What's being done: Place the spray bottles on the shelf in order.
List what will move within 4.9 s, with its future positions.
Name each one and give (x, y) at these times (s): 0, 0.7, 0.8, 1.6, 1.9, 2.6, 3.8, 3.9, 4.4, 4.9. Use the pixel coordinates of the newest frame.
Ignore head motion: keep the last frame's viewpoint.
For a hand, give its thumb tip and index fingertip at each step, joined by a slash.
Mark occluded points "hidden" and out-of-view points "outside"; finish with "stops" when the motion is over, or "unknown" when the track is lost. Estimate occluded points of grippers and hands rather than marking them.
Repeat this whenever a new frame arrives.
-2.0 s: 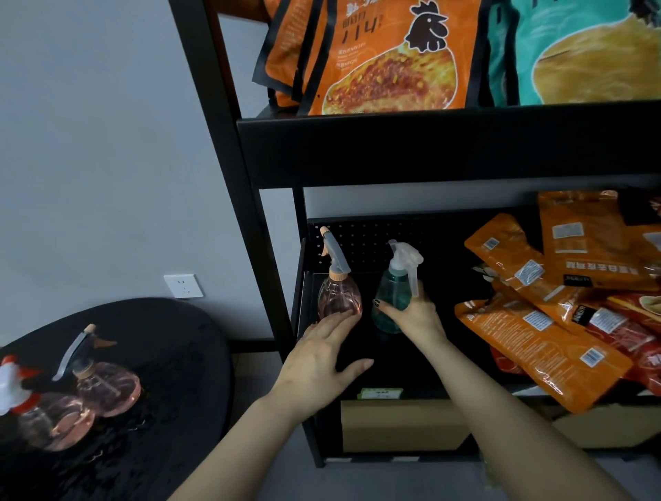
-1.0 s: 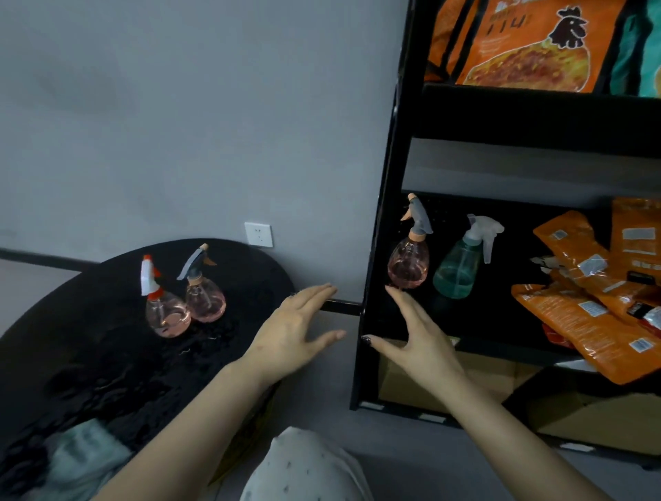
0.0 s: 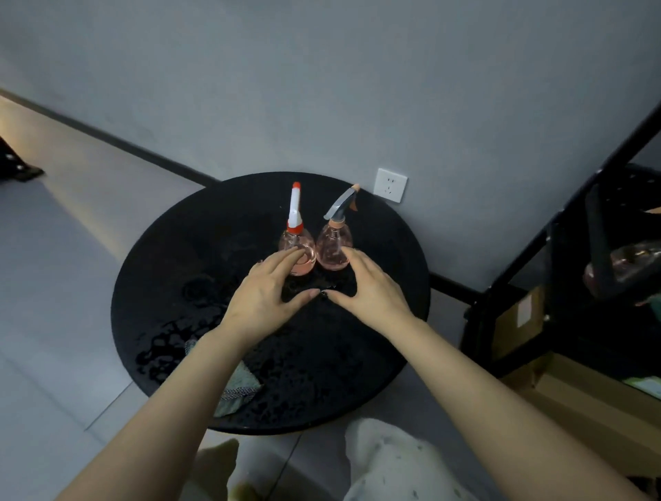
pink spray bottle with white and red trigger: (296, 244) (294, 243) (294, 244) (352, 280) (433, 291) outside (656, 307) (658, 308) (648, 313) (648, 313)
left hand: (318, 290)/(304, 245) (280, 269)/(269, 233) (280, 269)/(269, 234) (342, 284)/(331, 236) (429, 289)/(418, 227) outside outside outside (639, 371)/(596, 286) (469, 328)/(454, 261)
right hand: (323, 288)/(343, 240) (280, 250)/(302, 222) (282, 248)/(301, 225) (331, 288)/(349, 255) (413, 300)/(431, 265) outside (636, 309)/outside (642, 308)/outside (655, 371)/outside (507, 341)/(533, 274)

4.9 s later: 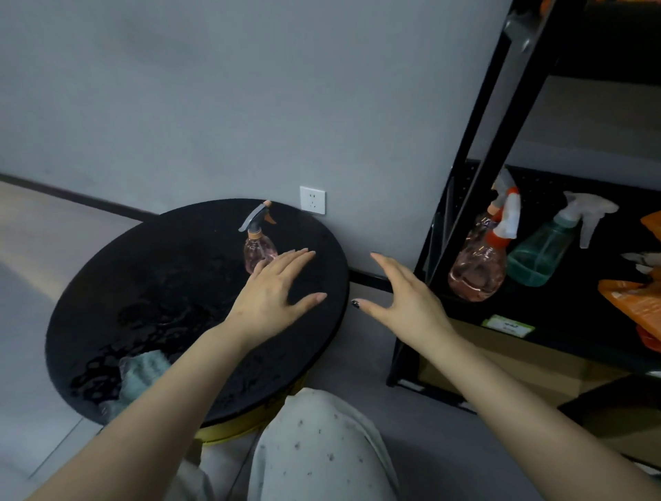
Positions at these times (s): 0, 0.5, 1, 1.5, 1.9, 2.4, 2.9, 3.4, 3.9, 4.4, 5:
pink spray bottle with white and red trigger: (482, 261) (482, 261) (482, 261) (482, 261) (482, 261) (482, 261) (482, 261) (482, 261) (482, 261) (482, 261) (499, 251)
pink spray bottle with gray and peach trigger: (259, 247) (259, 247) (259, 250) (260, 252) (277, 248) (363, 276) (509, 287) (596, 278) (564, 270) (552, 275) (570, 268)
left hand: (324, 291)/(313, 244) (252, 280)/(238, 242) (236, 267)/(224, 236) (236, 263)/(226, 234) (260, 256)/(249, 221) (363, 284)/(351, 232) (511, 290)/(503, 221) (577, 290)/(569, 225) (567, 270)/(563, 215) (558, 264)/(553, 215) (523, 238)/(541, 193)
right hand: (354, 297)/(371, 246) (278, 271)/(295, 233) (249, 260)/(270, 232) (246, 260)/(266, 235) (260, 262)/(278, 230) (340, 296)/(361, 255) (481, 305)/(510, 253) (572, 292)/(611, 249) (538, 278)/(578, 253) (526, 282)/(565, 263) (538, 279)/(554, 255)

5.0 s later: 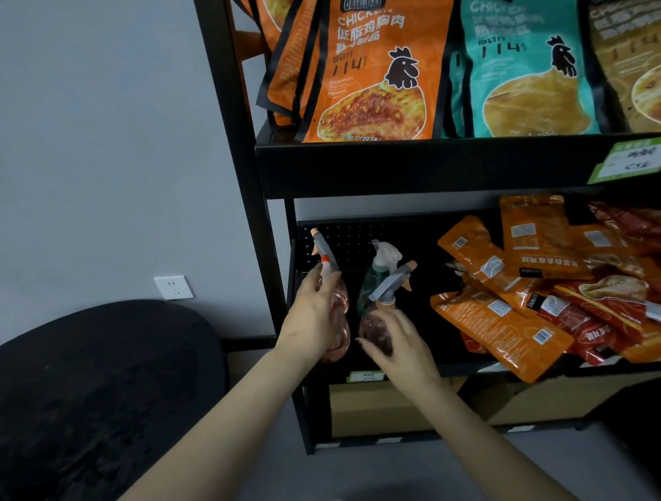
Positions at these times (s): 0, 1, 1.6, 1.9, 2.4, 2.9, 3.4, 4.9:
pink spray bottle with white and red trigger: (333, 313) (332, 326) (328, 330) stops
left hand: (336, 307)/(338, 262) (344, 291)/(351, 273) (357, 295)/(349, 295) (353, 296)/(344, 287) (331, 299)/(337, 287) (345, 304)/(338, 269) (389, 293)/(389, 280) (387, 302)/(384, 284)
right hand: (360, 340)/(369, 310) (316, 338)/(329, 307) (328, 351)/(330, 317) (319, 351)/(335, 315) (319, 345)/(338, 307) (322, 348)/(339, 308) (383, 339)/(401, 301) (369, 346)/(380, 306)

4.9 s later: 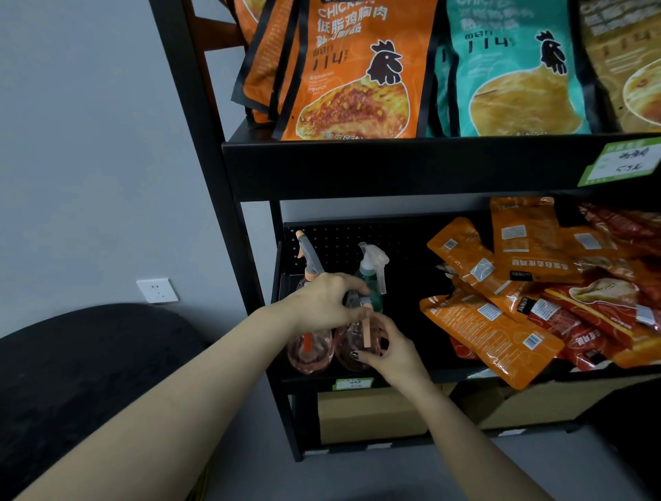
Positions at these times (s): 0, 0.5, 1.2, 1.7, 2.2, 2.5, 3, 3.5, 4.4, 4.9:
green spray bottle with translucent white trigger: (371, 280) (371, 280) (377, 280) (356, 286) (353, 288) stops
left hand: (373, 309)/(370, 289) (371, 312)/(368, 292) (390, 259)/(383, 233) (373, 252)/(371, 245) (364, 249)/(364, 240) (358, 253)/(353, 231) (346, 282)/(331, 251) (331, 289)/(316, 255) (312, 302)/(298, 263) (310, 309)/(298, 268)
right hand: (356, 353)/(368, 311) (355, 354)/(368, 313) (381, 314)/(390, 279) (362, 306)/(366, 276) (356, 304)/(362, 274) (374, 266)/(376, 240) (311, 248)/(310, 239) (310, 258)/(306, 256) (315, 256)/(293, 250) (312, 253)/(313, 259)

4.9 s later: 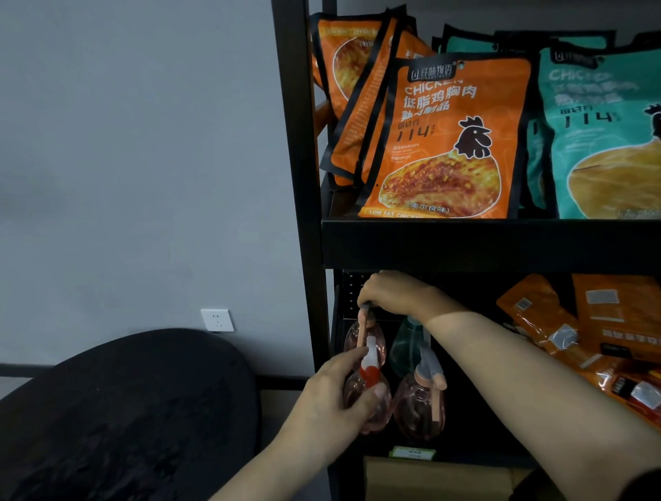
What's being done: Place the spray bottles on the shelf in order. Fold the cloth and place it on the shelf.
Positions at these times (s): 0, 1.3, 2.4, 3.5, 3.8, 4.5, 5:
left hand: (383, 376)/(369, 329) (395, 373)/(379, 327) outside/(147, 445) outside outside outside outside
right hand: (375, 305)/(376, 312) (397, 329)/(380, 287) outside/(215, 427) outside outside outside outside

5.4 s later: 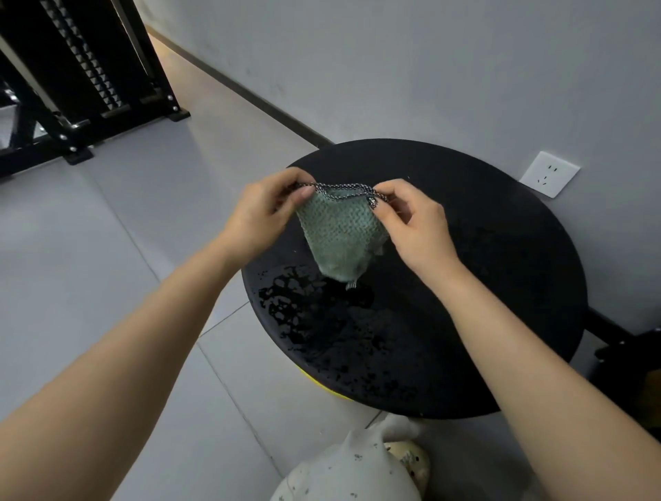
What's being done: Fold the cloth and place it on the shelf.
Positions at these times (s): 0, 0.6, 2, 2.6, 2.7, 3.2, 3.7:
green knitted cloth: (342, 229) (344, 331) (383, 306) outside outside hidden hidden
left hand: (313, 188)/(314, 194) (323, 305)/(322, 309) (384, 281)/(384, 271) outside outside unknown
right hand: (374, 202)/(366, 195) (366, 314)/(356, 306) (407, 309)/(402, 287) outside outside unknown

